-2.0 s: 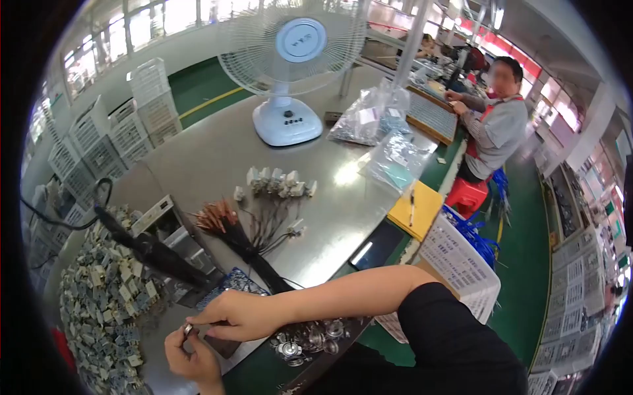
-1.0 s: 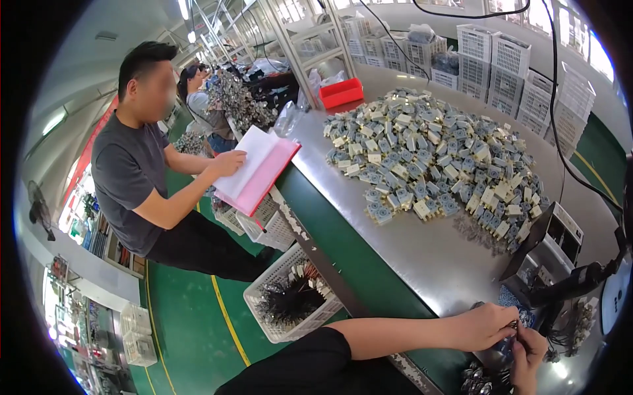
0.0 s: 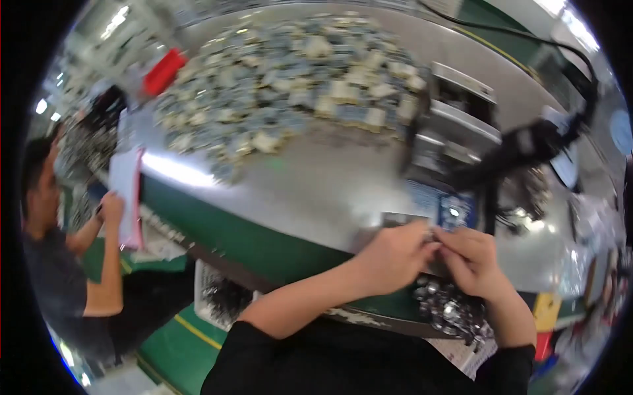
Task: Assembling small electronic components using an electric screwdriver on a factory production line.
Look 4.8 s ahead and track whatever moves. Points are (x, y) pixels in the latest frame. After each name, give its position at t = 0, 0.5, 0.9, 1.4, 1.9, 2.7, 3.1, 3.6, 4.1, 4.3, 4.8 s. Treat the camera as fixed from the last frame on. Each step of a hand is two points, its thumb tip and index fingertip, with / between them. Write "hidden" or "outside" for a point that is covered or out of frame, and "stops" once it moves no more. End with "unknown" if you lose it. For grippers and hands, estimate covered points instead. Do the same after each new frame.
round metal capsule with black lead: (431, 235) (444, 251) (429, 251) (479, 226) (495, 236) (452, 247) (446, 243) (445, 256) (469, 222) (463, 217) (432, 224)
grey and cream thermostat body: hidden hidden (241, 179) (315, 238) (419, 236) (414, 235) stops
small metal spring: hidden hidden hidden hidden hidden hidden hidden (338, 153) (413, 231) stops
left hand: (434, 244)/(432, 239) (379, 224)/(372, 196) (248, 181)/(236, 172) (330, 237)/(311, 216) (414, 247)/(417, 235) (330, 152)/(325, 141) (337, 152)/(333, 146) (338, 168)/(338, 158) (411, 237)/(412, 228) (413, 241)/(413, 230) (419, 244)/(424, 217)
right hand: (444, 250)/(434, 231) (457, 259)/(460, 230) (463, 250)/(466, 240) (482, 230)/(478, 214) (484, 235)/(480, 221) (469, 242)/(461, 234) (466, 243)/(459, 234) (462, 260)/(461, 254) (476, 238)/(473, 227) (473, 235)/(469, 223) (452, 235)/(447, 227)

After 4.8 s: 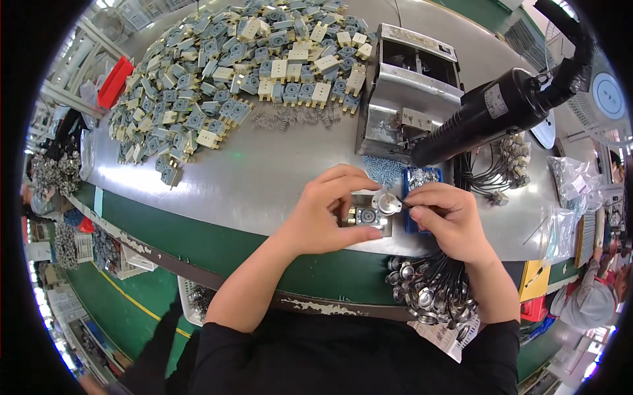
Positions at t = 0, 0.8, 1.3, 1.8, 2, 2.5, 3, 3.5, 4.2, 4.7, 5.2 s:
black electric screwdriver: (480, 115) (480, 115) (480, 115) (480, 115) (480, 115) (480, 115) (480, 115) (486, 99) (499, 76) (496, 98) (462, 187)
round metal capsule with black lead: (388, 203) (373, 217) stops
left hand: (375, 228)/(376, 197) (369, 230)/(374, 208) (369, 228)/(374, 209) (371, 228)/(371, 208) (372, 227)/(372, 209) (371, 229)/(372, 207) (370, 228)/(375, 210) stops
right hand: (414, 212)/(406, 204) (394, 220)/(388, 215) (404, 214)/(389, 206) (397, 203)/(390, 196) (392, 208)/(387, 203) (389, 212)/(384, 199) (397, 210)/(397, 203) (533, 119)/(446, 75) (559, 106)/(474, 46) (562, 129)/(462, 50) (542, 246)/(448, 103)

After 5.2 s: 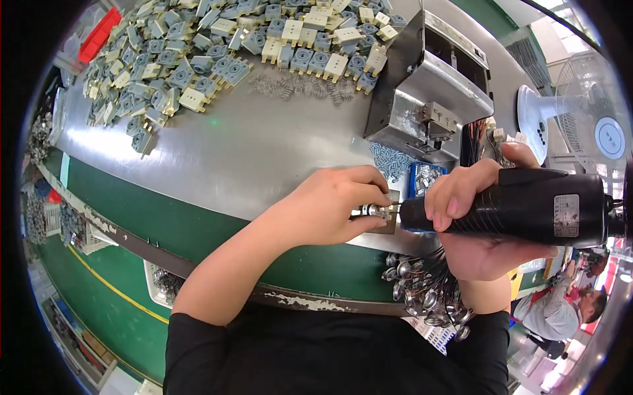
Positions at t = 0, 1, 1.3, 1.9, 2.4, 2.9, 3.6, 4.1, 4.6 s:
black electric screwdriver: (514, 207) (498, 237) (502, 220) (540, 117) (526, 111) (535, 146) (529, 190) (511, 184) (492, 187)
left hand: (376, 225)/(384, 207) (376, 223)/(383, 205) (373, 222)/(381, 206) (370, 226)/(378, 208) (369, 226)/(380, 206) (379, 221)/(383, 186) (387, 231)/(380, 219) (379, 228)/(380, 202) (379, 224)/(376, 205)
right hand: (567, 271)/(506, 118) (523, 320)/(484, 199) (552, 291)/(507, 143) (599, 162)/(538, 66) (577, 150)/(505, 67) (602, 185)/(523, 73) (596, 252)/(509, 98) (580, 248)/(486, 91) (563, 255)/(473, 95)

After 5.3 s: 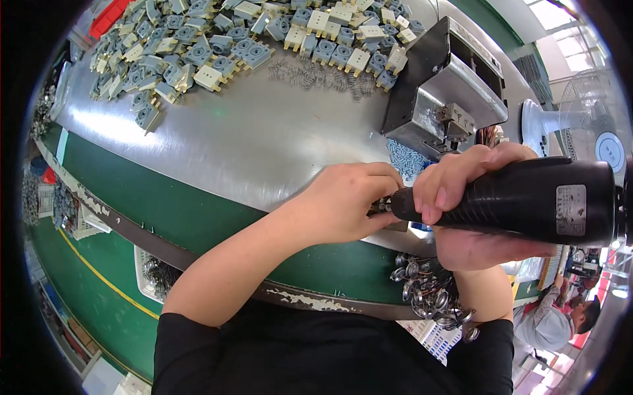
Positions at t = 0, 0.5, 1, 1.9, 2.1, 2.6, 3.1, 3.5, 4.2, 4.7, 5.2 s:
black electric screwdriver: (509, 202) (503, 214) (505, 132) (536, 135) stops
round metal capsule with black lead: (384, 204) (382, 203) (393, 216) (382, 203) (408, 212) hidden hidden hidden hidden hidden hidden
grey and cream thermostat body: (380, 206) (379, 205) (388, 218) (374, 205) (399, 215) (524, 150) hidden hidden hidden hidden hidden
round metal capsule with black lead: hidden hidden hidden hidden hidden hidden hidden hidden (419, 271) (416, 271) (407, 226)
left hand: (390, 220)/(389, 200) (390, 220)/(390, 199) (391, 227)/(399, 208) (370, 211)/(375, 197) (405, 243)/(410, 199) (410, 311)/(442, 280) (408, 319)/(441, 295) (416, 343)/(455, 302) (406, 307)/(421, 266) (409, 285)/(424, 249) (400, 267)/(402, 253)
right hand: (562, 276)/(478, 104) (554, 283)/(475, 109) (562, 174)/(501, 74) (387, 224)/(402, 204) (421, 225)/(437, 198) (527, 150)/(534, 158) (478, 222)/(478, 217) (461, 230)/(460, 221) (449, 236)/(456, 230) (442, 255)/(456, 242) (435, 229)/(443, 225)

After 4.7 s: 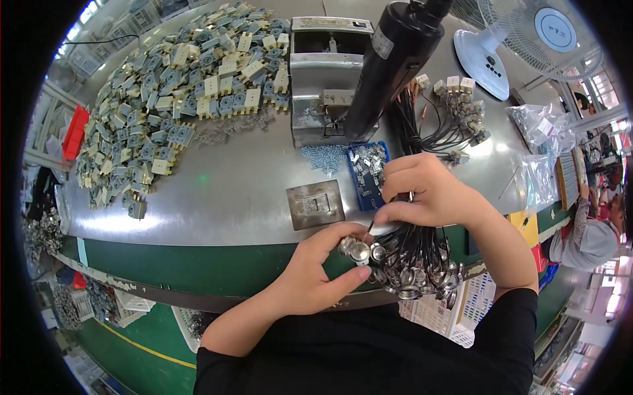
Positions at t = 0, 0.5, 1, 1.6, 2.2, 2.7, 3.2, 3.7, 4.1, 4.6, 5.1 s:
round metal capsule with black lead: (360, 253) (328, 217) (314, 229) (297, 218) (327, 223) (326, 247) (327, 236) (322, 196) (323, 176) (334, 216) (324, 203)
left hand: (361, 268)/(363, 230) (344, 255)/(339, 242) (325, 239)/(307, 200) (285, 205)/(310, 215) (316, 224)/(352, 208) (328, 269)/(337, 235) (338, 251)/(323, 233) (322, 211)/(322, 198) (326, 189)/(323, 182) (335, 222)/(341, 216) (327, 211)/(324, 199)
right hand: (380, 230)/(394, 211) (359, 208)/(364, 202) (346, 198)/(347, 193) (355, 216)/(331, 202) (359, 212)/(343, 207) (348, 241)/(351, 236) (343, 228)/(346, 224) (353, 220)/(340, 202) (358, 205)/(338, 175) (362, 231)/(334, 207) (360, 210)/(323, 186)

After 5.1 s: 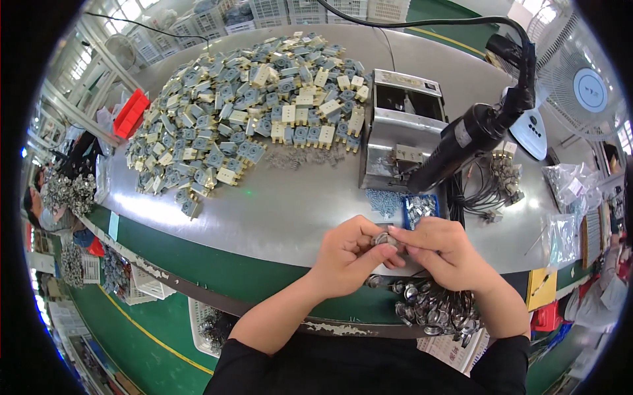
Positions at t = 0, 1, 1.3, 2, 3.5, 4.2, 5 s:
round metal capsule with black lead: (386, 242) (384, 238) (382, 241) (376, 261) (426, 256) (423, 257) (390, 254)
grey and cream thermostat body: hidden hidden hidden hidden (334, 261) (384, 241) (371, 243)
left hand: (386, 249)/(385, 238) (392, 244)/(390, 255) (386, 242)/(389, 251) (248, 205)/(235, 195) (333, 286)/(329, 247) (384, 254)/(375, 233) (345, 164)/(342, 156)
right hand: (414, 251)/(389, 228) (406, 249)/(386, 229) (406, 253)/(387, 227) (427, 246)/(426, 239) (447, 241)/(439, 233) (456, 241)/(442, 237) (434, 249)/(421, 242)

